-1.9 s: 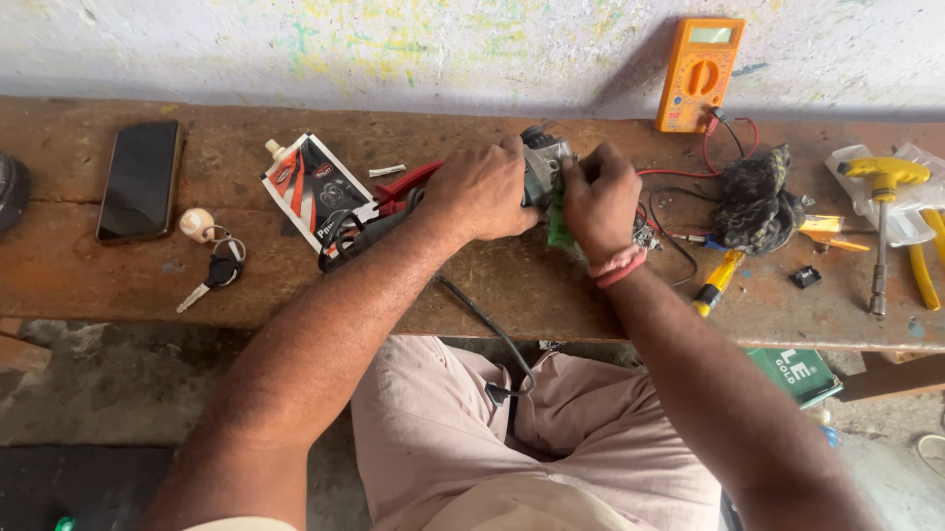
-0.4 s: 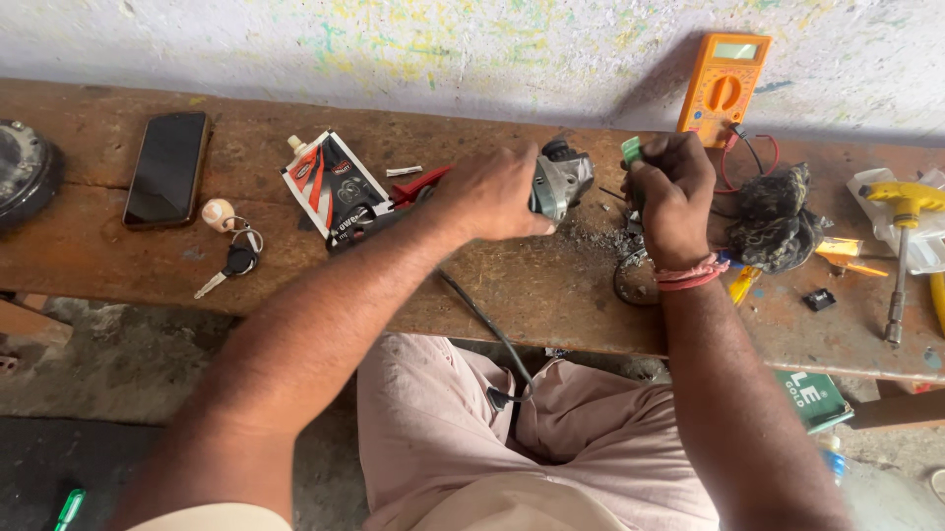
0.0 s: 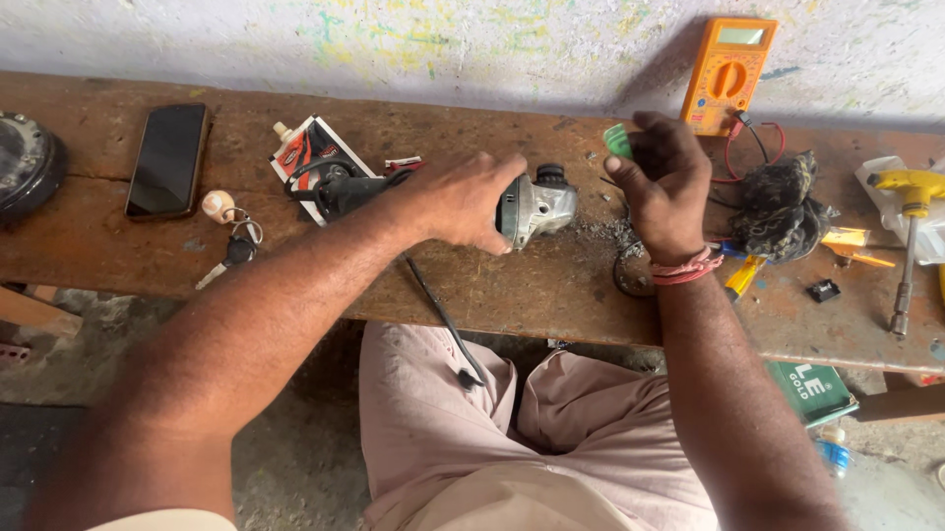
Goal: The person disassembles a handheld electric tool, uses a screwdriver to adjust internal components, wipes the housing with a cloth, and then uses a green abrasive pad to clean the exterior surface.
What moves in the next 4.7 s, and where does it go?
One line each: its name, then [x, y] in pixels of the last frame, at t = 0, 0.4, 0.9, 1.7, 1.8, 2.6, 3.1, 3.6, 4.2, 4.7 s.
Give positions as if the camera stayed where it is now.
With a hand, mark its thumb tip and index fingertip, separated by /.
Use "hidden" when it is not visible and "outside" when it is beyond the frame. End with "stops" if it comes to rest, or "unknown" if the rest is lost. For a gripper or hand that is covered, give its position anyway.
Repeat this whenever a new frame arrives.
green abrasive pad: [620, 143] [561, 198] [564, 195] [562, 196] [575, 200] [561, 192] [543, 184] hidden hidden hidden
right hand: [611, 158]/[631, 131] [566, 202]/[562, 189] [584, 230]/[550, 194] [576, 219]/[533, 187] [580, 222]/[534, 191] [590, 216]/[541, 199] [578, 216]/[530, 196] [585, 213]/[537, 195] stops

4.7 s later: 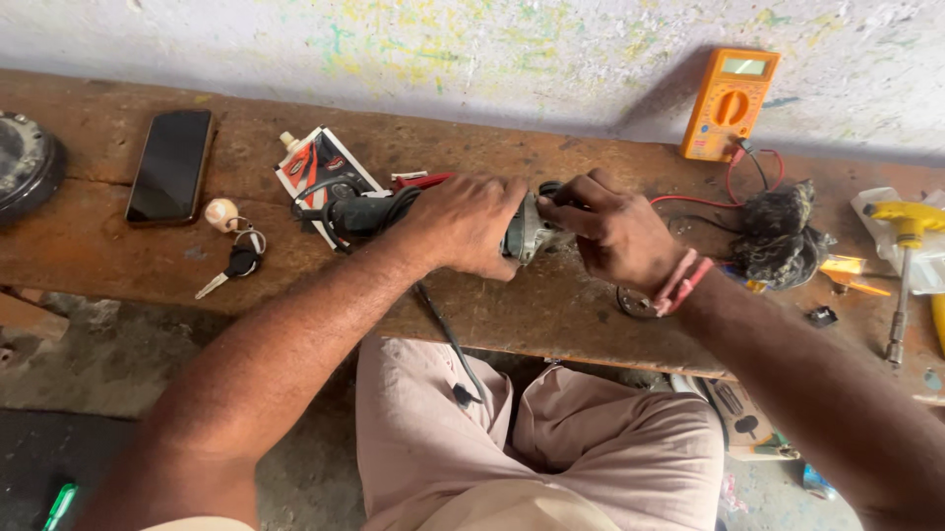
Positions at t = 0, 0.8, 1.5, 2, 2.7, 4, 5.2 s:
green abrasive pad: hidden hidden hidden [620, 198] [562, 243] hidden hidden
left hand: [507, 266]/[513, 194] [507, 270]/[514, 189] [505, 271]/[509, 190] [530, 264]/[523, 176] [555, 232]/[551, 230] [520, 271]/[514, 184] [521, 271]/[514, 187]
right hand: [597, 234]/[552, 209] [590, 232]/[549, 209] [590, 230]/[549, 206] [630, 238]/[620, 195] [561, 284]/[567, 251] [601, 241]/[558, 201] [608, 239]/[557, 204]

